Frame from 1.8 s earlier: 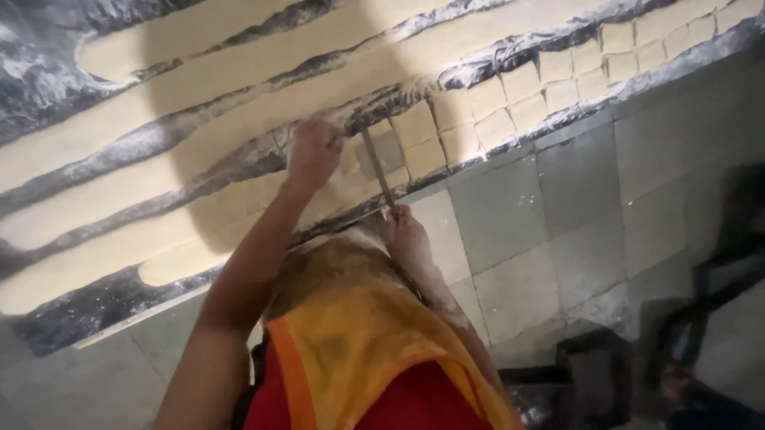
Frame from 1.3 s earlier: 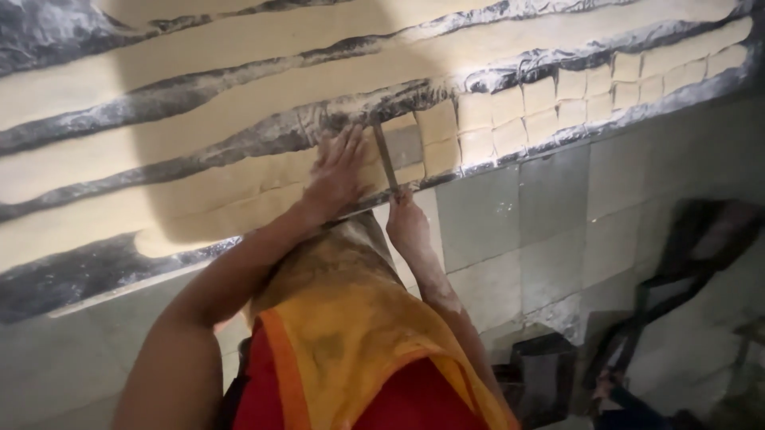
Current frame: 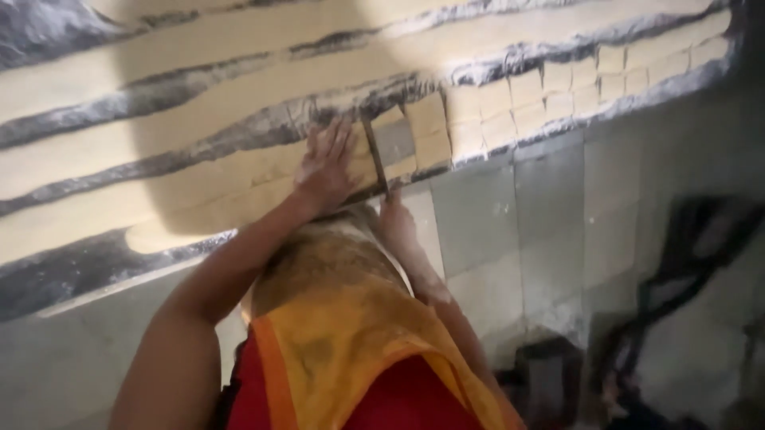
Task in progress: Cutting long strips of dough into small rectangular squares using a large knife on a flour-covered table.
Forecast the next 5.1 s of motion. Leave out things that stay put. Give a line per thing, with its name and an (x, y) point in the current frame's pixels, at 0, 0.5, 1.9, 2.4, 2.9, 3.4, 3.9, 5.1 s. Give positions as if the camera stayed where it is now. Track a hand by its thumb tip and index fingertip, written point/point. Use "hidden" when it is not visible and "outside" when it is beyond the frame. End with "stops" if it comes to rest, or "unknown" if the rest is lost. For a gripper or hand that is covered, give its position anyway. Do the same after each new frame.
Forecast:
large knife: (377, 159) (391, 195) (406, 205) (343, 168) (341, 166) (341, 165) (339, 166) (389, 270)
square metal template: (394, 141) (394, 141) (359, 158) (353, 151) (353, 151) (353, 151) (353, 151) (368, 152)
left hand: (362, 179)/(352, 132) (360, 173)/(360, 131) (322, 142)/(331, 131) (305, 168)/(316, 141) (307, 172)/(314, 145) (305, 171)/(311, 146) (304, 171)/(310, 143) (359, 152)/(361, 123)
right hand: (369, 211)/(389, 194) (410, 242)/(413, 234) (406, 242)/(410, 237) (345, 206)/(358, 196) (345, 203)/(354, 200) (340, 216)/(359, 205) (328, 220)/(353, 207) (394, 302)/(399, 300)

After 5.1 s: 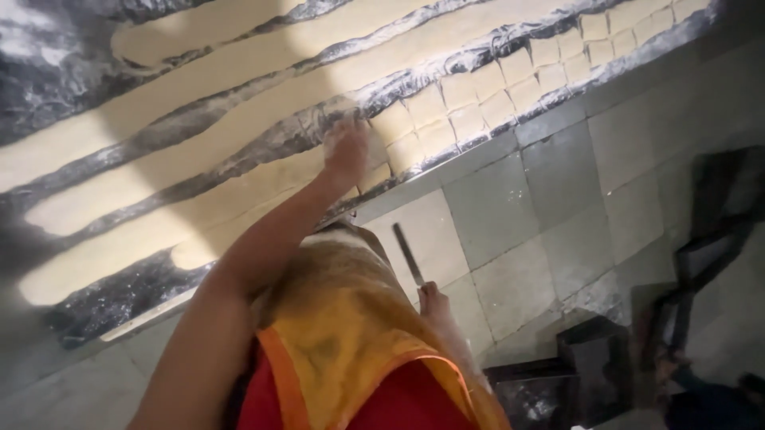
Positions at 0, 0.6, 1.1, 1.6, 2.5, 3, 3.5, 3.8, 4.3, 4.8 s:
large knife: (409, 259) (406, 241) (395, 226) (311, 191) (316, 187) (335, 230) (380, 263) (367, 247) (327, 224) (318, 278)
square metal template: (372, 150) (326, 173) (326, 171) (326, 169) (326, 169) (326, 169) (327, 158) (318, 148) (121, 205) (251, 207)
left hand: (363, 152)/(361, 124) (319, 161)/(324, 149) (307, 170)/(306, 157) (286, 212)/(269, 168) (286, 220)/(268, 175) (290, 221)/(276, 172) (326, 160)/(315, 128) (318, 157)/(302, 147) (100, 214)/(96, 206) (234, 202)/(233, 182)
right hand: (419, 289)/(424, 286) (406, 271)/(407, 273) (398, 260)/(401, 259) (321, 228)/(330, 221) (328, 224)/(337, 214) (355, 282)/(362, 268) (386, 301)/(389, 298) (367, 285)/(370, 283) (292, 256)/(303, 253) (312, 279)/(313, 276)

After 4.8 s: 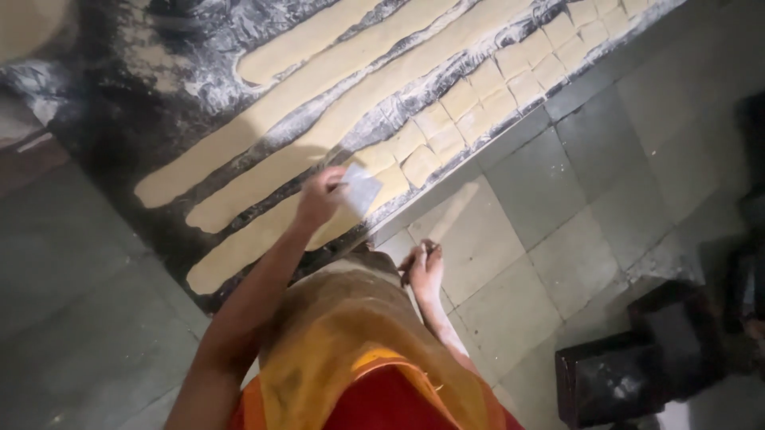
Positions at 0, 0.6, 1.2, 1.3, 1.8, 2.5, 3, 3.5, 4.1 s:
large knife: (424, 245) (457, 223) (376, 190) (374, 187) (370, 186) (369, 184) (401, 229) (425, 252) (419, 240)
square metal template: (359, 190) (389, 177) (386, 175) (386, 175) (386, 175) (386, 175) (396, 174) (396, 184) (358, 199)
left hand: (347, 186)/(343, 170) (377, 173)/(377, 157) (326, 214)/(308, 184) (328, 217)/(308, 185) (328, 220)/(310, 187) (328, 216)/(310, 185) (385, 175)/(382, 146) (394, 180)/(382, 146) (358, 185)/(364, 173)
right hand: (420, 245)/(419, 244) (445, 253)/(445, 246) (393, 228)/(398, 224) (392, 225)/(397, 217) (388, 224)/(395, 215) (366, 239)/(382, 208) (416, 259)/(423, 258) (432, 288)/(434, 286) (426, 280)/(429, 278)

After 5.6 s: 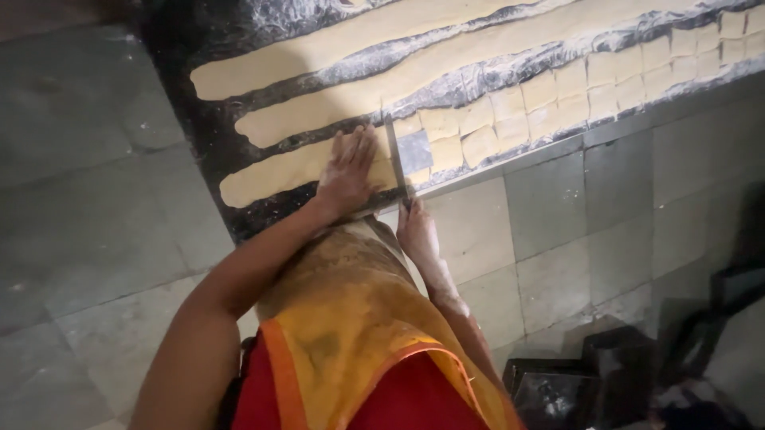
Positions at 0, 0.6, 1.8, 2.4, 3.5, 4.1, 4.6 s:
large knife: (398, 165) (394, 161) (467, 187) (486, 194) (359, 174) stops
square metal template: (414, 152) (414, 152) (429, 145) (416, 149) (373, 162) stops
left hand: (382, 187)/(372, 138) (379, 186)/(371, 138) (419, 162)/(422, 127) (413, 142)/(412, 122) (330, 171)/(328, 139) (339, 184)/(329, 139) (336, 188)/(327, 143)
right hand: (402, 205)/(409, 201) (394, 203)/(404, 199) (445, 225)/(445, 229) (463, 230)/(462, 232) (367, 220)/(375, 217) (360, 213)/(376, 208) (341, 220)/(357, 207)

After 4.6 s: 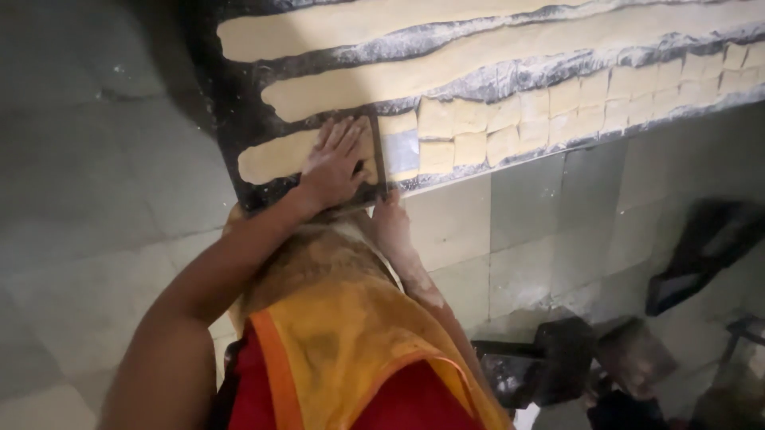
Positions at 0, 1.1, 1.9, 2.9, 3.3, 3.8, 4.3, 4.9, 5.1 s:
large knife: (379, 158) (485, 183) (509, 208) (469, 234) (474, 212) (473, 216) (479, 215) (466, 212) (487, 215)
small dough scrap: (371, 172) outside hidden outside outside outside hidden hidden hidden
left hand: (368, 174)/(364, 126) (372, 59)/(361, 31) (368, 151)/(370, 112) (328, 167)/(330, 121) (364, 162)/(362, 116) (364, 186)/(358, 132) (417, 169)/(411, 112) (313, 187)/(299, 134) (376, 194)/(379, 142)
right hand: (362, 206)/(378, 193) (468, 225)/(467, 224) (495, 239)/(497, 234) (446, 260)/(442, 264) (451, 242)/(449, 244) (451, 246)/(450, 249) (456, 248)/(454, 250) (445, 245)/(443, 250) (458, 243)/(453, 244)

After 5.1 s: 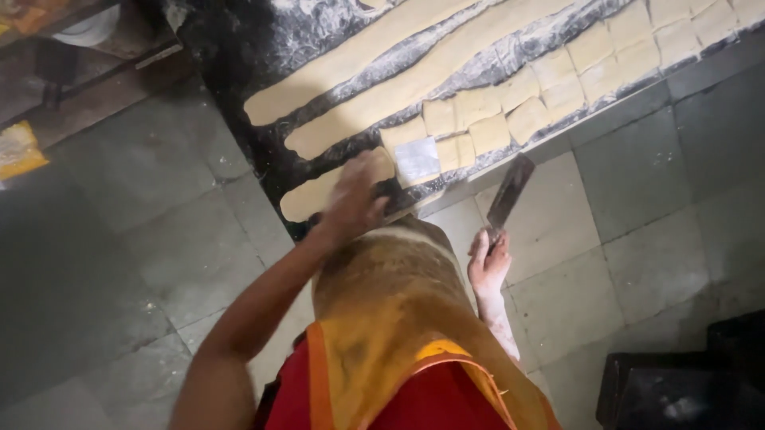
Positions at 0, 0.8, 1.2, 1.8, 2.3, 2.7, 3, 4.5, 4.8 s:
large knife: (508, 197) (478, 195) (483, 205) (434, 198) (375, 183) (359, 191) (360, 193) (496, 192) (499, 187)
square metal template: (416, 159) (422, 159) (401, 175) (370, 170) (369, 167) (364, 167) (364, 167) (379, 166) (338, 186)
left hand: (386, 202)/(373, 156) (424, 183)/(408, 133) (391, 158)/(394, 159) (358, 161)/(358, 146) (371, 193)/(349, 146) (332, 214)/(317, 171) (307, 217)/(294, 183) (381, 181)/(375, 145) (352, 219)/(336, 167)
right hand: (482, 232)/(482, 235) (471, 236)/(471, 239) (471, 245)/(473, 247) (431, 241)/(433, 237) (387, 231)/(392, 220) (373, 234)/(378, 223) (369, 234)/(378, 227) (474, 236)/(474, 240) (483, 234)/(482, 237)

